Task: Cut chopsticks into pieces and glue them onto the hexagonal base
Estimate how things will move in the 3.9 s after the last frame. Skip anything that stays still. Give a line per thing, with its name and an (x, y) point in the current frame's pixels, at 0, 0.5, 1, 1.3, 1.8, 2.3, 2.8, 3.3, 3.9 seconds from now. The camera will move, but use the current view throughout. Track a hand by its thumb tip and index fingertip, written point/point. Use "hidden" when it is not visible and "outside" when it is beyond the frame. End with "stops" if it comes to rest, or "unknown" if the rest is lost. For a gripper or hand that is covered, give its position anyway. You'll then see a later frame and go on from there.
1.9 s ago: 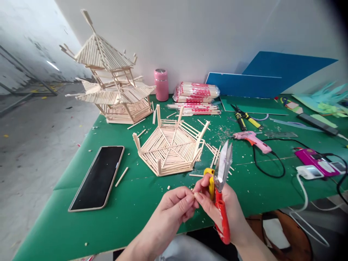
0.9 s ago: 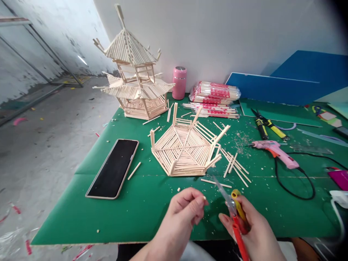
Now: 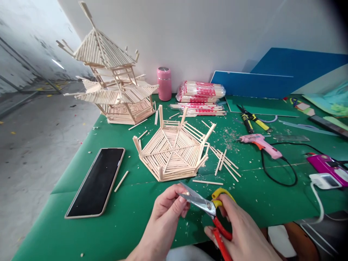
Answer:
tiny chopstick piece: (187, 194) (188, 194) (188, 197) (190, 198) (193, 198) (189, 197) (190, 199) stops
left hand: (187, 196)/(188, 196) (187, 196)/(189, 197) (189, 200)/(193, 203) (190, 201)/(193, 205) (192, 199)/(195, 206) (188, 197)/(190, 205) (189, 201)/(192, 205) (191, 202)/(194, 205) (191, 203)/(192, 207)
right hand: (210, 225)/(214, 203) (212, 230)/(214, 206) (212, 234)/(214, 213) (217, 231)/(215, 214) (210, 227)/(212, 216) (216, 224)/(218, 206) (215, 224)/(217, 205) (219, 224)/(219, 212) (219, 223)/(218, 208)

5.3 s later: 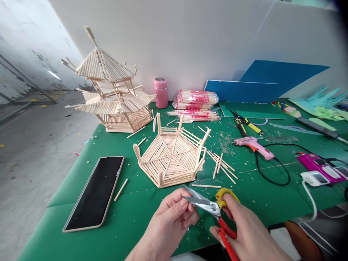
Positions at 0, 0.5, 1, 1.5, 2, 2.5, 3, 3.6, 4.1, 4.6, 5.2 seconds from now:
red and yellow scissors: (217, 210) (216, 216) (253, 186) (247, 170) (245, 168) stops
tiny chopstick piece: hidden (190, 204) (208, 235) (171, 202) (172, 200) (171, 201) (170, 200) (170, 201) (170, 202) hidden hidden
tiny chopstick piece: hidden hidden (172, 201) (172, 201) (171, 201) (171, 201) (171, 200) (170, 202) (194, 202) stops
left hand: (190, 200)/(191, 207) (190, 208)/(192, 208) (204, 235)/(208, 251) (168, 207)/(171, 205) (170, 203)/(172, 204) (168, 206)/(171, 206) (169, 207)/(172, 208) (167, 206)/(172, 209) (170, 206)/(173, 200) (169, 204)/(175, 203) (187, 199)/(191, 203)
right hand: (216, 224)/(219, 208) (216, 226)/(219, 216) (240, 192)/(246, 191) (249, 182)/(253, 172) (189, 202)/(182, 198) (178, 203)/(175, 202) (177, 201)/(172, 202) (177, 202)/(175, 204) (182, 201)/(176, 203) (180, 201)/(174, 198) (192, 196)/(195, 204)

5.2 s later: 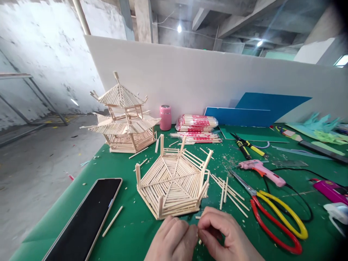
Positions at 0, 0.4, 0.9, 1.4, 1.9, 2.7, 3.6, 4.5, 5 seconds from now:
tiny chopstick piece: hidden hidden (192, 225) (194, 229) (196, 233) (192, 229) hidden hidden (204, 237)
left hand: (192, 233)/(197, 239) (188, 237)/(197, 230) (188, 230)/(197, 223) (194, 247)/(202, 254) (192, 236)/(200, 229) (190, 232)/(196, 229) (193, 238)/(199, 238) (190, 243)/(192, 243) (208, 236)/(207, 253)
right hand: (198, 229)/(202, 242) (203, 217)/(206, 233) (200, 225)/(191, 225) (202, 237)/(206, 251) (204, 227)/(206, 239) (213, 225)/(215, 235) (197, 232)/(197, 244) (205, 225)/(207, 235) (212, 247)/(205, 241)

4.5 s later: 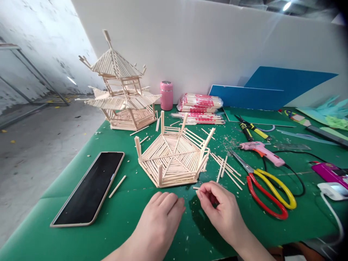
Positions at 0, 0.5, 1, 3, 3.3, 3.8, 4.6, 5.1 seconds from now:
pink hot glue gun: (261, 151) (261, 151) (261, 151) hidden (251, 183) (255, 187) stops
tiny chopstick piece: hidden (198, 203) (197, 206) (217, 212) (226, 214) (216, 203) stops
left hand: (185, 207)/(187, 207) (202, 202)/(200, 215) (199, 204)/(197, 212) (218, 210)/(216, 215) (229, 215)/(228, 224) (220, 205)/(222, 213) (217, 199)/(214, 212) (221, 203)/(220, 213)
right hand: (200, 194)/(201, 202) (205, 210)/(199, 206) (205, 213)/(200, 212) unknown

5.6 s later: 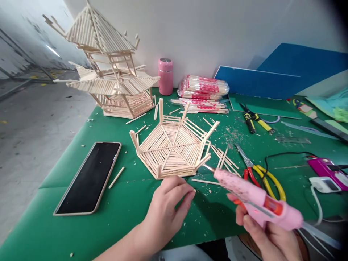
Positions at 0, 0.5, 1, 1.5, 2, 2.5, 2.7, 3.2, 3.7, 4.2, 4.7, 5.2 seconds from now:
pink hot glue gun: (256, 200) (234, 199) (234, 199) (234, 199) (233, 199) (261, 180) (251, 153) (214, 145) (212, 147) stops
tiny chopstick piece: (195, 191) hidden hidden hidden hidden (195, 179) (195, 176) (195, 173) (195, 170) stops
left hand: (190, 195)/(196, 196) (187, 192)/(192, 191) (186, 192)/(191, 190) unknown
right hand: (242, 219)/(237, 213) (225, 218)/(225, 205) (225, 218)/(223, 205) (226, 218)/(225, 206) (225, 217)/(224, 202) (248, 195)/(243, 197) (232, 172)/(231, 169) (206, 164)/(203, 159) stops

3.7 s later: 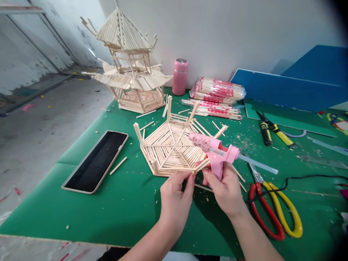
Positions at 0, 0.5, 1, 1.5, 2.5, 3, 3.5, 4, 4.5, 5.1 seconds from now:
left hand: (193, 177)/(196, 177) (193, 176)/(196, 176) (192, 175)/(195, 176) (191, 175)/(194, 177) (191, 175)/(193, 175) (191, 174)/(194, 175) (192, 174)/(194, 175) (193, 176)/(193, 167) (192, 173)/(193, 168) (190, 173)/(192, 171)

